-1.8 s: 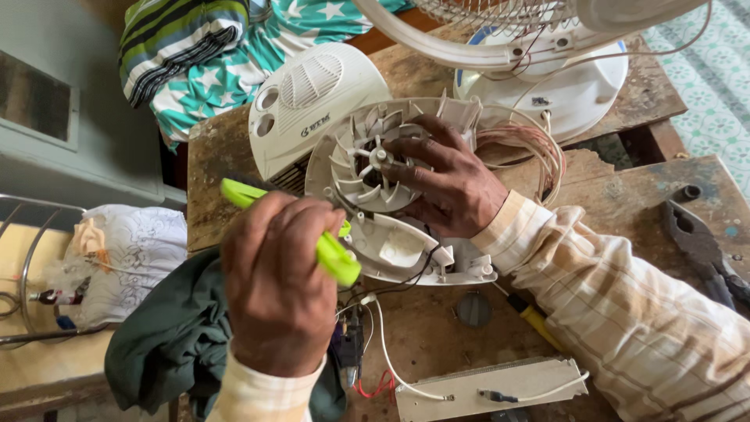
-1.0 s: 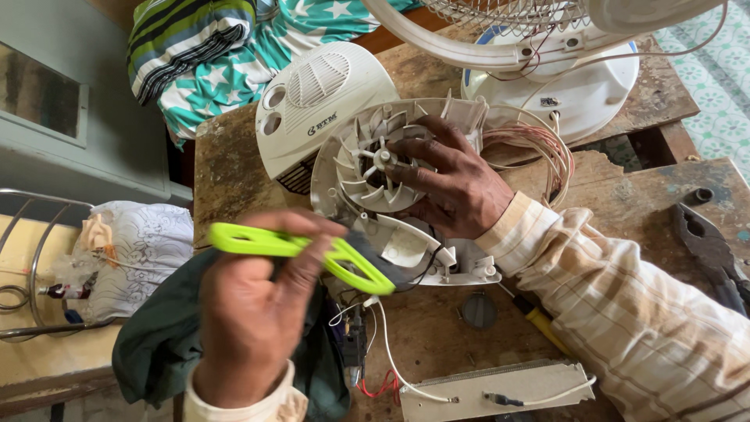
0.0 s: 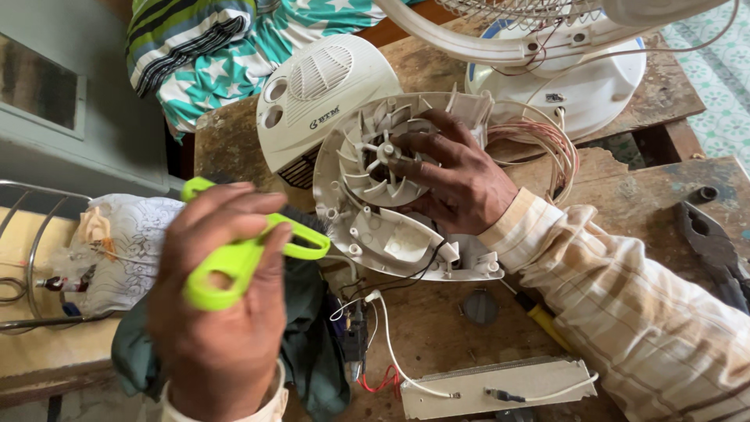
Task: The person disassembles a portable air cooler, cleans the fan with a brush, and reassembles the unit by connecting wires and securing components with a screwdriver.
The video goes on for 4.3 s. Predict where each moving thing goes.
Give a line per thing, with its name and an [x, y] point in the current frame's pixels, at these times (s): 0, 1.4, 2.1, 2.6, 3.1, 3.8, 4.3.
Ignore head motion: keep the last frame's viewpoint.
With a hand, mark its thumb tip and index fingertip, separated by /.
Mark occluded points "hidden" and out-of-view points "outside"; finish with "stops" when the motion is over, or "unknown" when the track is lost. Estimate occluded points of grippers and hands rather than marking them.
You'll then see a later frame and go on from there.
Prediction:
lime green hand brush: [258, 240] [275, 216] [299, 227] [253, 176] [286, 99] [294, 227] [369, 300]
left hand: [287, 221]/[256, 222] [281, 237]/[263, 219] [319, 233]/[305, 220] [255, 168]/[248, 160] [283, 74]/[279, 82] [300, 218]/[269, 217] [382, 316]/[334, 290]

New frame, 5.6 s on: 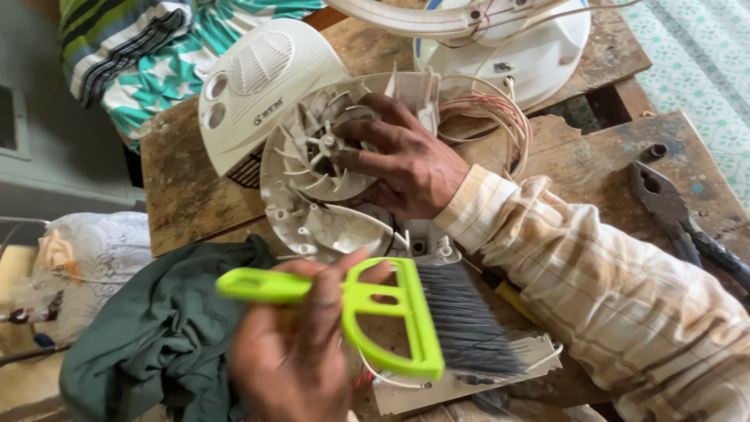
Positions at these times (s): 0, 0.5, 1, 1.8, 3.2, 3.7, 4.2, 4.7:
lime green hand brush: [375, 302] [399, 278] [423, 303] [373, 345] [322, 374] [474, 280] [466, 308] [466, 308]
white heater housing with fan impeller: [352, 176] [348, 178] [351, 178] [335, 208] [268, 257] [279, 244] [268, 251] [286, 248]
left hand: [323, 276]/[328, 265] [412, 269]/[377, 252] [433, 299]/[399, 280] [424, 320]/[400, 272] [389, 281]/[357, 254] [429, 284]/[379, 244] [376, 295]/[371, 285] [326, 314]/[318, 299]
right hand: [360, 194]/[327, 159] [361, 194]/[326, 164] [368, 197]/[330, 164] [358, 216]/[310, 172] [460, 294]/[467, 178] [543, 277]/[545, 175] [501, 200]/[512, 158] [408, 115]/[408, 114]

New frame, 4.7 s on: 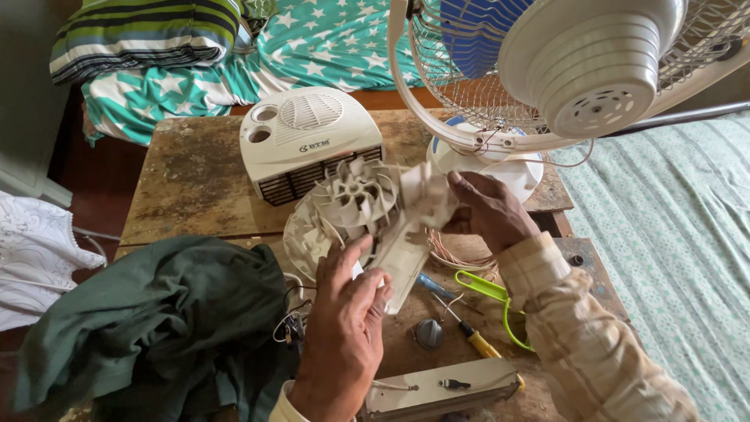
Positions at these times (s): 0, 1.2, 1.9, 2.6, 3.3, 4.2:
white heater housing with fan impeller: [366, 229] [375, 226] [387, 236] stops
rectangular heating element with wires: [439, 392] [439, 392] [430, 359] [407, 258] [383, 215] [388, 222]
left hand: [387, 289]/[381, 275] [312, 263]/[307, 238] [307, 285]/[295, 281] [278, 229]/[263, 226] [321, 241]/[302, 195] [322, 234]/[322, 197]
right hand: [457, 177]/[442, 178] [472, 278]/[479, 255] [455, 366]/[440, 321] [441, 268]/[435, 226] [423, 213]/[413, 176] [465, 205]/[452, 176]

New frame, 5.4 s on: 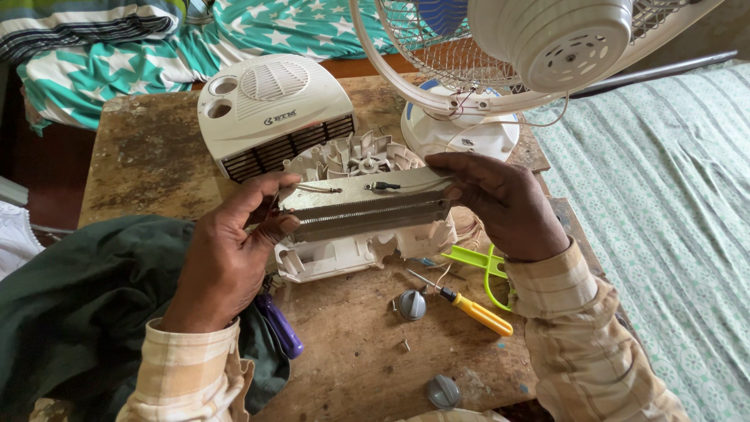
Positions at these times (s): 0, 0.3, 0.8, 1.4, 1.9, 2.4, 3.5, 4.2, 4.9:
rectangular heating element with wires: [368, 204] [369, 203] [378, 199] [378, 204] [369, 214] [370, 216] [378, 204] stops
left hand: [292, 221]/[295, 182] [288, 225]/[297, 180] [295, 221]/[305, 176] [293, 219]/[306, 178] [293, 234]/[300, 192] [294, 240]/[304, 197] [267, 233]/[262, 219] [255, 233]/[267, 213] [241, 222]/[235, 183]
right hand: [449, 192]/[434, 161] [449, 190]/[433, 162] [459, 189]/[442, 159] [456, 197]/[442, 166] [448, 205]/[433, 174] [444, 207]/[432, 175] [456, 202]/[446, 161] [462, 194]/[452, 160] [454, 202]/[445, 161]

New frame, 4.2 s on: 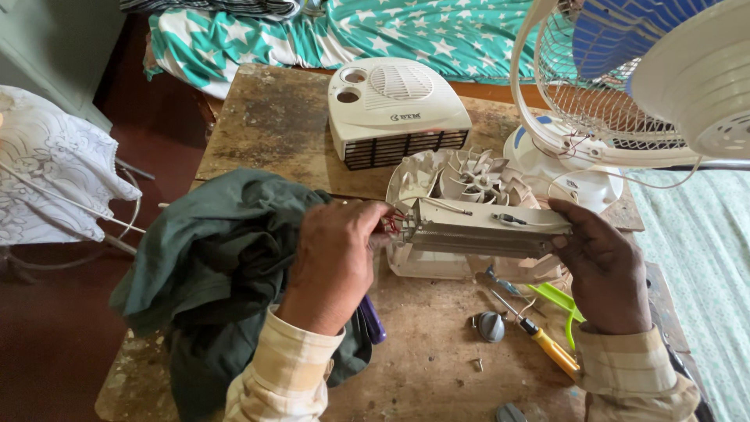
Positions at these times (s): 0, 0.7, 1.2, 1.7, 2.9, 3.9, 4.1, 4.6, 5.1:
rectangular heating element with wires: [486, 230] [483, 232] [484, 232] [478, 231] [470, 246] [467, 238] stops
left hand: [373, 229]/[389, 215] [360, 216]/[368, 181] [389, 239]/[372, 238] [368, 205]/[359, 205] [405, 231]/[398, 212] [391, 222]/[393, 202] [390, 226]/[396, 200] [393, 228]/[391, 205] [390, 232]/[392, 207]
right hand: [555, 242]/[552, 208] [547, 248]/[547, 207] [549, 247]/[549, 208] [542, 248]/[548, 207] [540, 253]/[534, 224] [547, 251]/[538, 222] [557, 247]/[541, 219] [560, 253]/[547, 218] [554, 242]/[546, 215]

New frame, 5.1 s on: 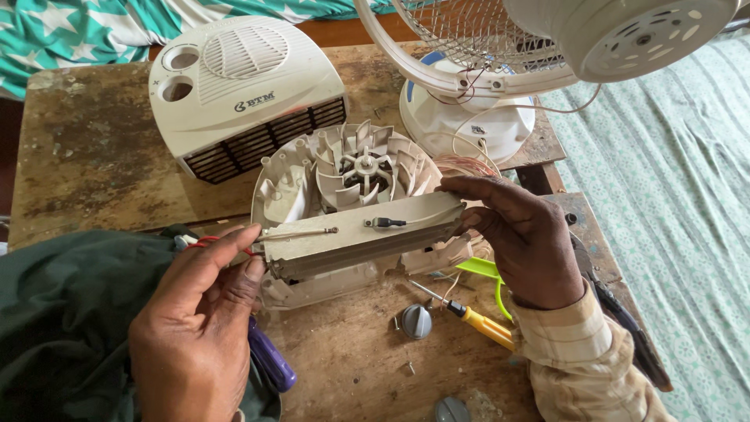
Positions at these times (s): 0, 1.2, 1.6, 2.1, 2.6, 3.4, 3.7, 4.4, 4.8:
rectangular heating element with wires: [363, 234] [375, 225] [378, 227] [370, 233] [363, 235] [374, 230] stops
left hand: [258, 265]/[252, 232] [265, 258]/[257, 226] [267, 257]/[259, 227] [269, 262]/[256, 232] [261, 262]/[252, 236] [271, 260]/[261, 232] [256, 254]/[250, 230] [224, 257]/[229, 228] [222, 265]/[218, 235]

